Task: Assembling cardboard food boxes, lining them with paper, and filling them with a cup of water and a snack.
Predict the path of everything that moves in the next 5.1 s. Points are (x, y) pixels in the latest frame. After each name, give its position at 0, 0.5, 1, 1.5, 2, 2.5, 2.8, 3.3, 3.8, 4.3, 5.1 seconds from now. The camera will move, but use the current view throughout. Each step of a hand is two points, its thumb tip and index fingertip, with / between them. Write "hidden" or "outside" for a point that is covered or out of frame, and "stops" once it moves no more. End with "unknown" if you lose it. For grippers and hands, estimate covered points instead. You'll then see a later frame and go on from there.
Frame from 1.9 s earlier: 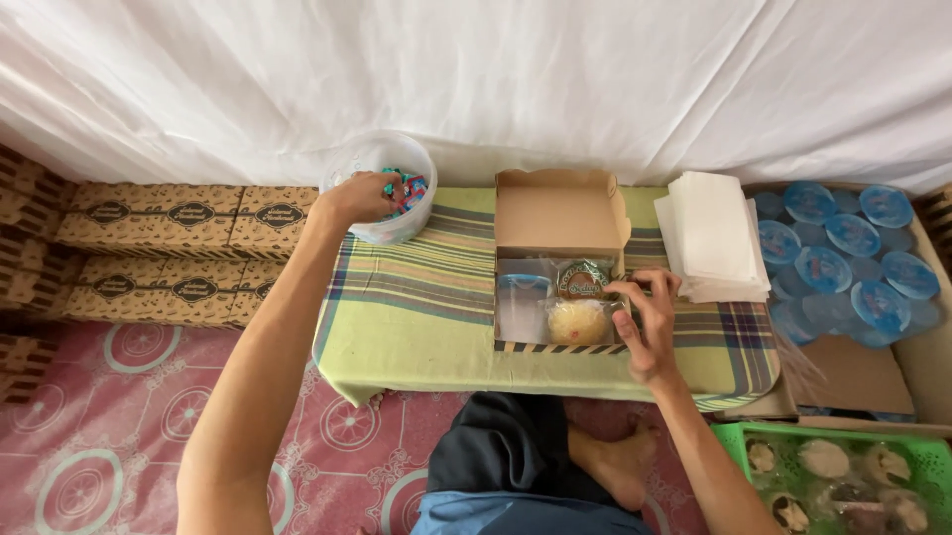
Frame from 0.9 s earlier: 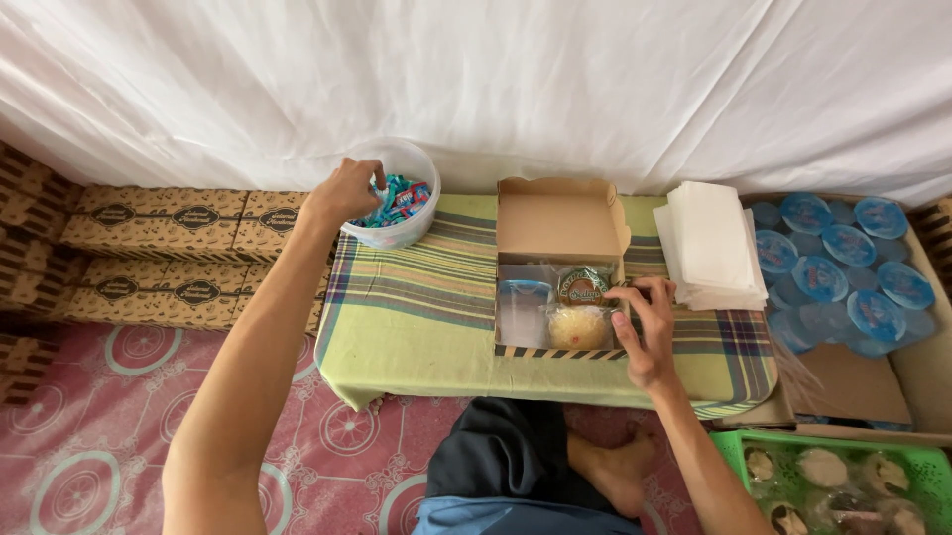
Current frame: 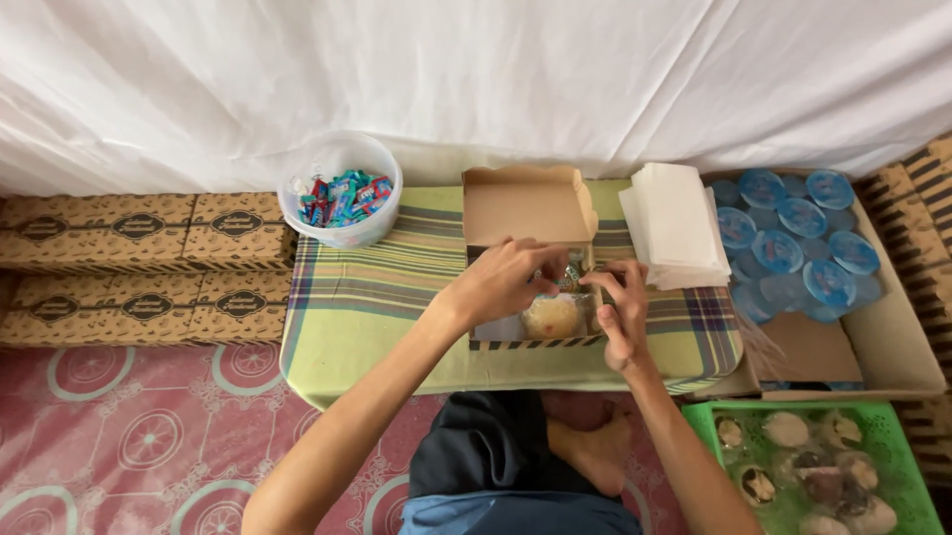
printed cardboard snack box: (531, 288) (537, 287) (535, 285) (539, 280) (544, 292) (538, 294) (536, 294) (533, 286) (527, 286) (535, 294) (473, 283)
left hand: (556, 294)/(553, 279) (566, 284)/(557, 271) (453, 223)/(450, 218) (453, 249)/(461, 221) (449, 267)/(465, 247) (449, 277)/(466, 261) (477, 333)/(482, 305) (465, 338)/(485, 320) (530, 280)/(523, 248) (491, 292)/(466, 246) (491, 353)/(400, 329)
right hand: (603, 308)/(576, 284) (599, 311)/(578, 285) (595, 341)/(559, 281) (608, 324)/(614, 243) (609, 320)/(621, 242) (642, 314)/(603, 260) (628, 320)/(603, 283) (606, 326)/(604, 294) (542, 286)/(525, 241) (574, 284)/(608, 241) (527, 311)/(556, 262)

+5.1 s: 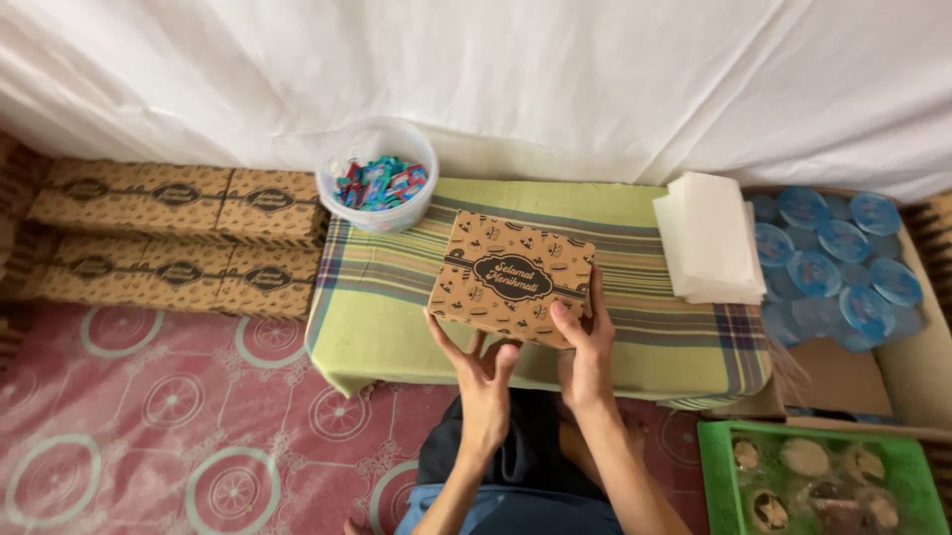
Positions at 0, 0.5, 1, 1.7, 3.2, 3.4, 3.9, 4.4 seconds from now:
printed cardboard snack box: (513, 278) (282, 289) (124, 279) (89, 262) (34, 239) (78, 243) stops
left hand: (517, 350)/(425, 316) (318, 337)/(256, 352) (154, 298)/(103, 318) (161, 291)/(141, 285) (95, 300)/(70, 266) (144, 274)/(102, 259) (518, 295)/(508, 261) (838, 446)/(867, 361)
right hand: (556, 312)/(588, 266) (496, 314)/(491, 287) (481, 329)/(476, 303) (475, 328)/(472, 301) (484, 321)/(481, 303) (478, 316)/(475, 296) (532, 322)/(517, 273) (740, 321)/(698, 303)

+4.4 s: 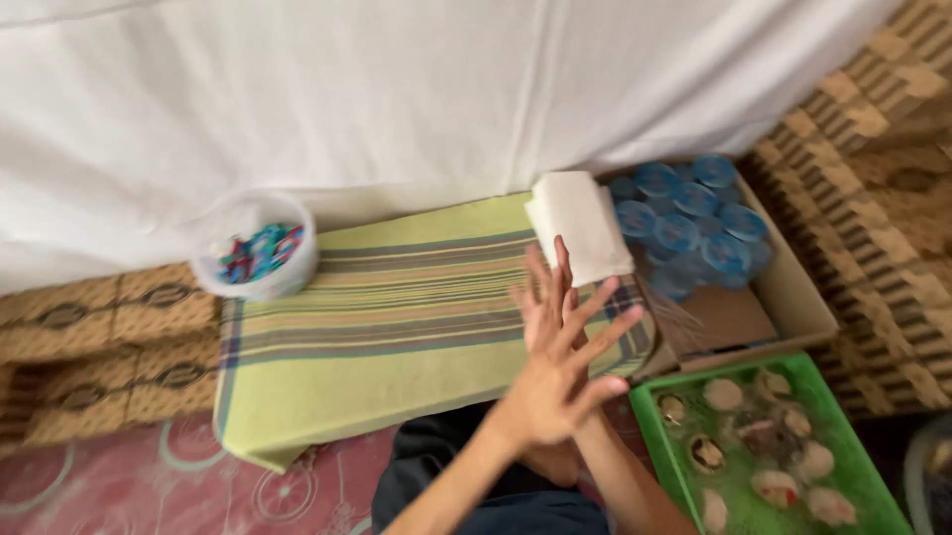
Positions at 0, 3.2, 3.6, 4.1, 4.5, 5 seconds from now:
printed cardboard snack box: hidden (888, 209) (605, 209) (455, 271) (456, 261) (436, 269)
left hand: (636, 391)/(643, 312) (542, 301)/(537, 305) (476, 315)/(475, 311) (411, 315)/(368, 280) (410, 317)/(391, 292) (428, 326)/(394, 279)
right hand: (574, 301)/(543, 294) (847, 268)/(893, 271) (629, 279)/(656, 265) (511, 291)/(518, 274) (475, 309)/(481, 296) (503, 291)/(528, 257)

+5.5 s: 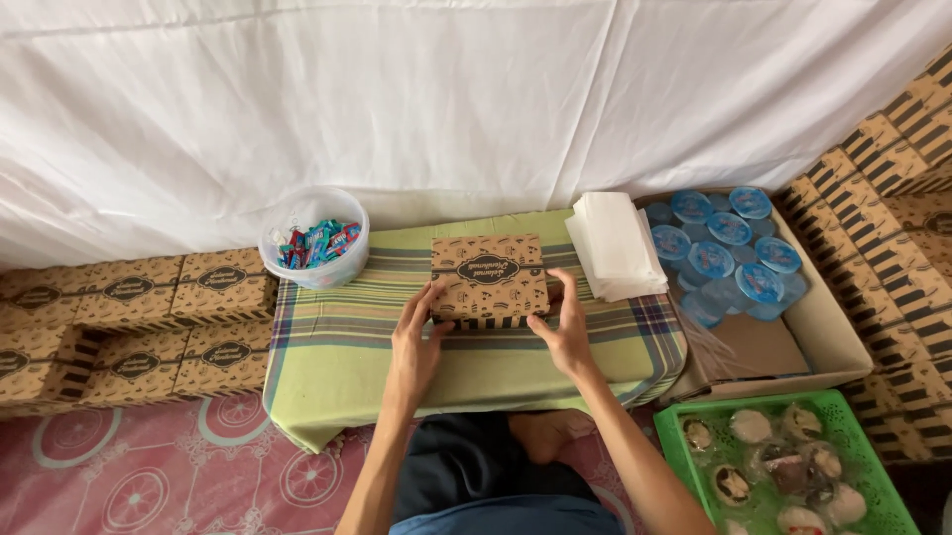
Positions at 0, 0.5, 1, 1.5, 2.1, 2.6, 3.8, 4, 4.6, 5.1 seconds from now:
printed cardboard snack box: (489, 278) (484, 280) (490, 281) (482, 303) (489, 293) (482, 293) (476, 290) (480, 297) (475, 280) (475, 283)
left hand: (453, 321)/(444, 280) (443, 321)/(445, 286) (438, 292)/(452, 278) (441, 259)/(421, 250) (435, 266)/(439, 260) (472, 331)/(436, 284) (447, 331)/(446, 295) (439, 301)/(427, 261) (439, 228)/(428, 222) (445, 229)/(436, 226)
right hand: (524, 318)/(548, 270) (516, 324)/(542, 258) (573, 289)/(561, 262) (564, 291)/(538, 287) (557, 288)/(559, 262) (545, 300)/(545, 254) (497, 336)/(533, 257) (496, 336)/(535, 253) (508, 340)/(515, 284) (509, 338)/(516, 288)

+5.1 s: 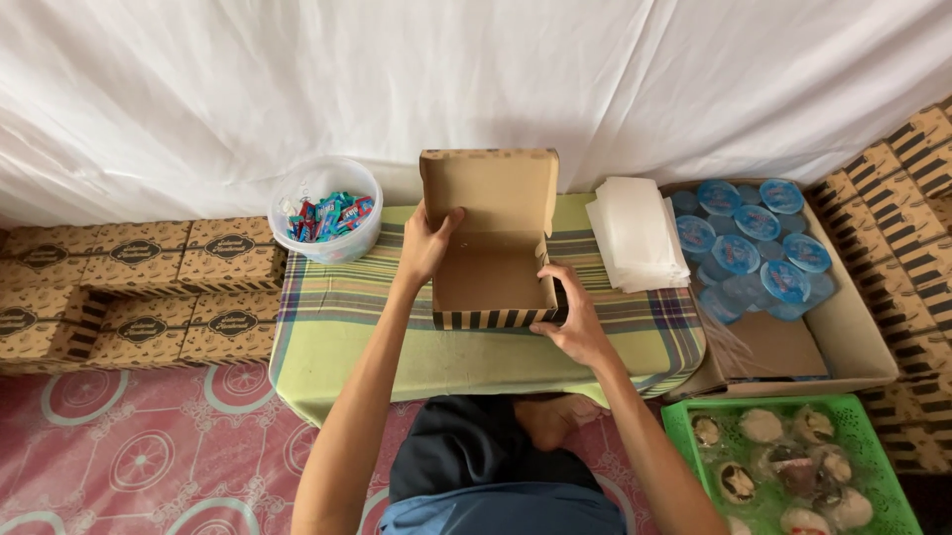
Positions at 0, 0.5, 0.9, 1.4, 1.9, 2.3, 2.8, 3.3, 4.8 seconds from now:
left hand: (464, 210)/(455, 206) (469, 219)/(445, 209) (469, 218)/(448, 211) (474, 224)/(447, 206) (474, 248)/(451, 210) (479, 246)/(439, 185) (468, 250)/(433, 187) (470, 246)/(432, 185) (448, 239)/(447, 239)

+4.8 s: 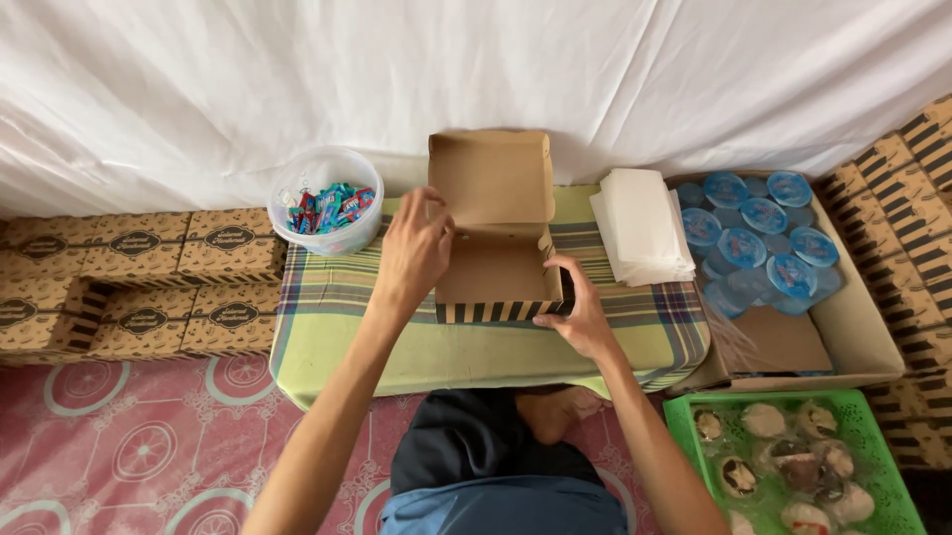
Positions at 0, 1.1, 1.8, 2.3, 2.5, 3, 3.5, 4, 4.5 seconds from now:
printed cardboard snack box: (495, 257) (497, 262) (491, 255) (488, 252) (489, 253) (490, 260) (510, 273) stops
left hand: (448, 231)/(447, 232) (458, 243)/(461, 229) (294, 373)/(288, 377) (313, 431)/(309, 429) (298, 429)/(301, 426) (378, 310)/(385, 327) (473, 272)/(456, 243) (464, 267)/(456, 241) (460, 268)/(458, 248)
right hand: (526, 322)/(542, 265) (524, 322)/(542, 264) (519, 326)/(536, 268) (520, 324)/(536, 266) (518, 323)/(535, 267) (551, 306)/(542, 269) (564, 302)/(562, 281) (724, 301)/(744, 291) (715, 305)/(726, 295)

